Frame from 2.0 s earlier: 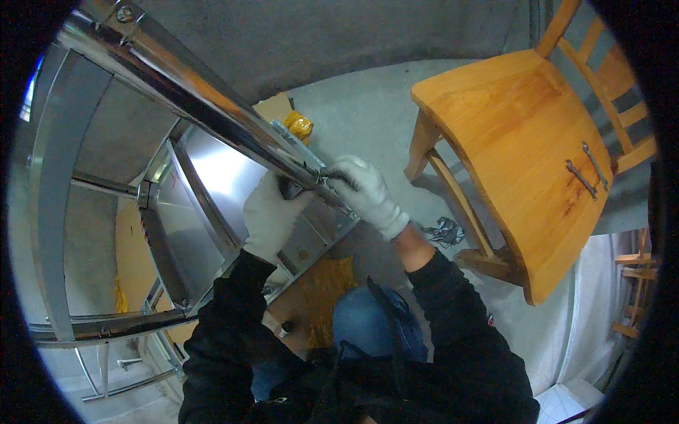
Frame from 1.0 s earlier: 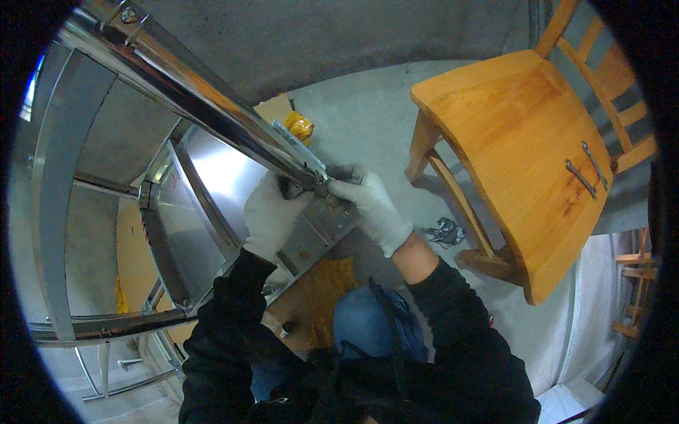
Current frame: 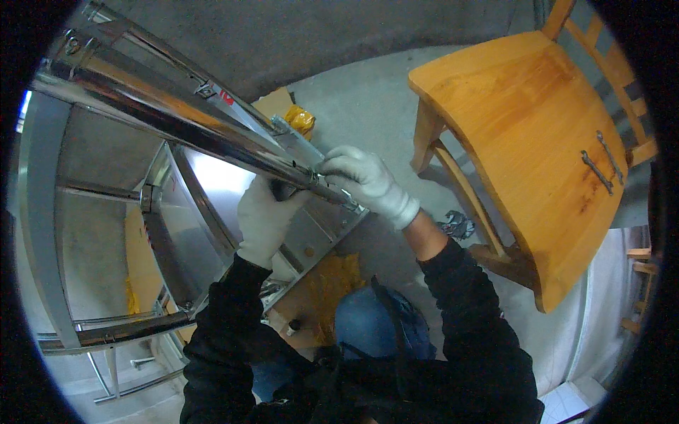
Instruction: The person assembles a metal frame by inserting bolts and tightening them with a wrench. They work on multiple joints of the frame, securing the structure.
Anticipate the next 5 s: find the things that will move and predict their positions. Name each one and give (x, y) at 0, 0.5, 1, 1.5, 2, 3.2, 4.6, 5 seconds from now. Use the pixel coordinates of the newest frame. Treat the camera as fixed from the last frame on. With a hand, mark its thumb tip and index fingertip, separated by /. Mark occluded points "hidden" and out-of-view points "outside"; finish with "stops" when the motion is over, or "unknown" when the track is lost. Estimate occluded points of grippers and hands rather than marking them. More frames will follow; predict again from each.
small metal hex key: (321, 176) (321, 177) (314, 172) (318, 173) (330, 175) (322, 177) (314, 183) (313, 195)
right hand: (332, 182)/(325, 171) (329, 179)/(324, 173) (330, 185)/(325, 177) (328, 181)/(323, 172) (336, 184)/(334, 172) (329, 178)/(328, 173) (315, 178)/(313, 180) (321, 171)/(312, 174)

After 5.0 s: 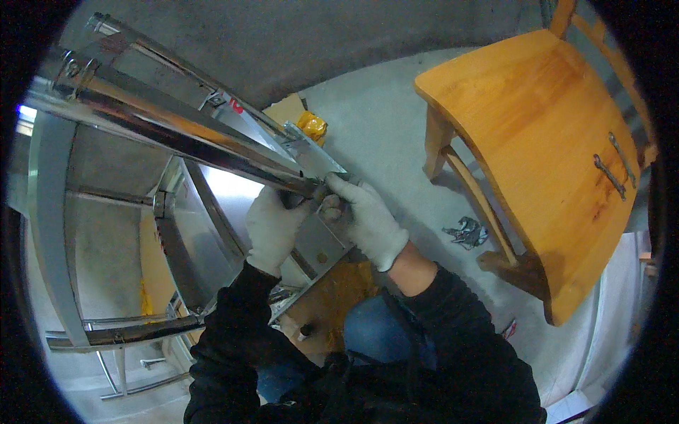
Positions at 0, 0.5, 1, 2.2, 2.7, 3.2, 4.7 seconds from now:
small metal hex key: (321, 205) (327, 210) (342, 179) (332, 198) (332, 187) (337, 186) (348, 179)
left hand: (315, 198)/(297, 184) (314, 201)/(296, 185) (318, 201)/(298, 182) (298, 195)/(295, 183) (294, 189)/(297, 185) stops
right hand: (329, 180)/(321, 183) (335, 195)/(325, 190) (349, 184)/(344, 174) (325, 185)/(322, 190) (334, 186)/(334, 187) (337, 174)/(330, 188) (352, 182)/(349, 179)

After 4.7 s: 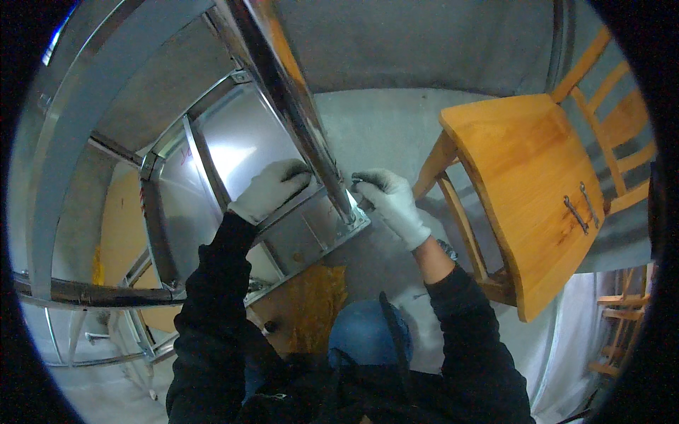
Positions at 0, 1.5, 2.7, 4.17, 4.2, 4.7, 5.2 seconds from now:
small metal hex key: (356, 181) (338, 182) (344, 182) (339, 181) (337, 181) (335, 204) (341, 196)
left hand: (305, 176)/(306, 171) (295, 180)/(296, 174) (293, 182)/(299, 170) (288, 183)/(292, 168) stops
right hand: (360, 184)/(356, 182) (340, 180)/(339, 183) (348, 189)/(347, 178) (339, 185)/(341, 183) (337, 184)/(339, 183) (347, 177)/(334, 184) (336, 179)/(332, 190)

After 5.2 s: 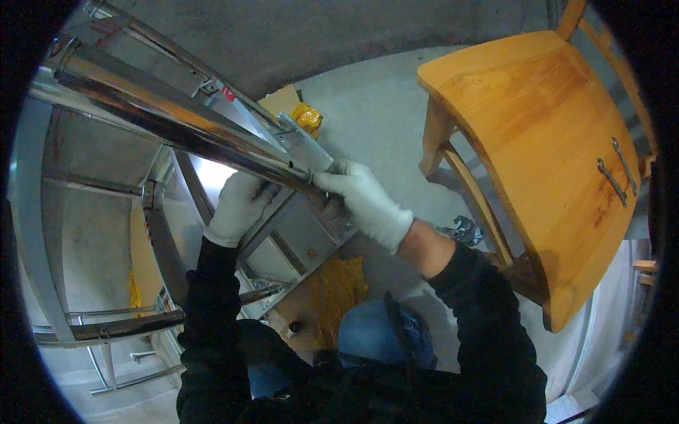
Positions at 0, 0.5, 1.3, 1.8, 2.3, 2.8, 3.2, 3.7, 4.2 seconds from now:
small metal hex key: (325, 193) (335, 174) (318, 176) (317, 177) (310, 179) (324, 196) (325, 176) (314, 175) (315, 178)
right hand: (313, 176)/(314, 188) (342, 178)/(338, 169) (332, 181)/(323, 170) (327, 186)/(329, 183) (309, 181)/(313, 187) (326, 183)/(321, 183) (331, 181)/(328, 170) (330, 181)/(323, 172) (314, 180)/(320, 180)

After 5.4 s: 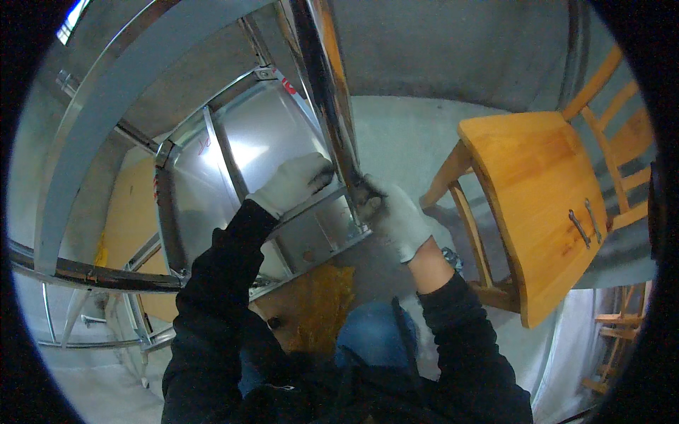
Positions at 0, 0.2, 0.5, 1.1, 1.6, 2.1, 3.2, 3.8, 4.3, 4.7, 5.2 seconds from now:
small metal hex key: (378, 183) (382, 183) (363, 185) (359, 175) (360, 182) (356, 182) (358, 183) (364, 182) (374, 187) (367, 184) (357, 182)
right hand: (371, 179)/(360, 186) (384, 183)/(375, 185) (366, 191)/(367, 183) (362, 185)/(360, 173) (364, 192)/(360, 181) (363, 190)/(358, 181) (360, 178)/(351, 183) (368, 186)/(362, 185) (378, 192)/(376, 185) (368, 190)/(369, 181) (361, 190)/(361, 181)

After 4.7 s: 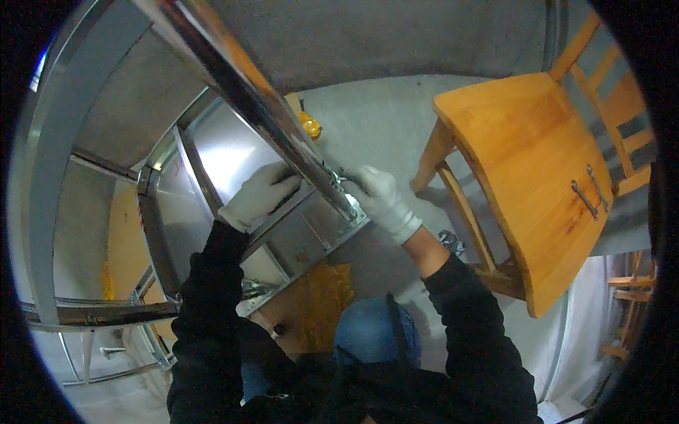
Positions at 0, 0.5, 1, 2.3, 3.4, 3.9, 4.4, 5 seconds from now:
small metal hex key: (344, 179) (333, 179) (330, 179) hidden (501, 239) (459, 200) (257, 73) (218, 59)
left hand: (296, 180)/(298, 171) (286, 181)/(290, 171) (283, 184)/(286, 170) (322, 220)/(325, 198) (134, 163)/(137, 119) (167, 163)/(160, 107) (183, 152)/(191, 114) (160, 144)/(160, 90)
right hand: (346, 186)/(346, 176) (339, 187)/(337, 177) (335, 188)/(337, 180) (524, 230)/(527, 222) (500, 243)/(506, 236) (470, 168)/(452, 178) (268, 76)/(271, 68) (231, 78)/(233, 51)

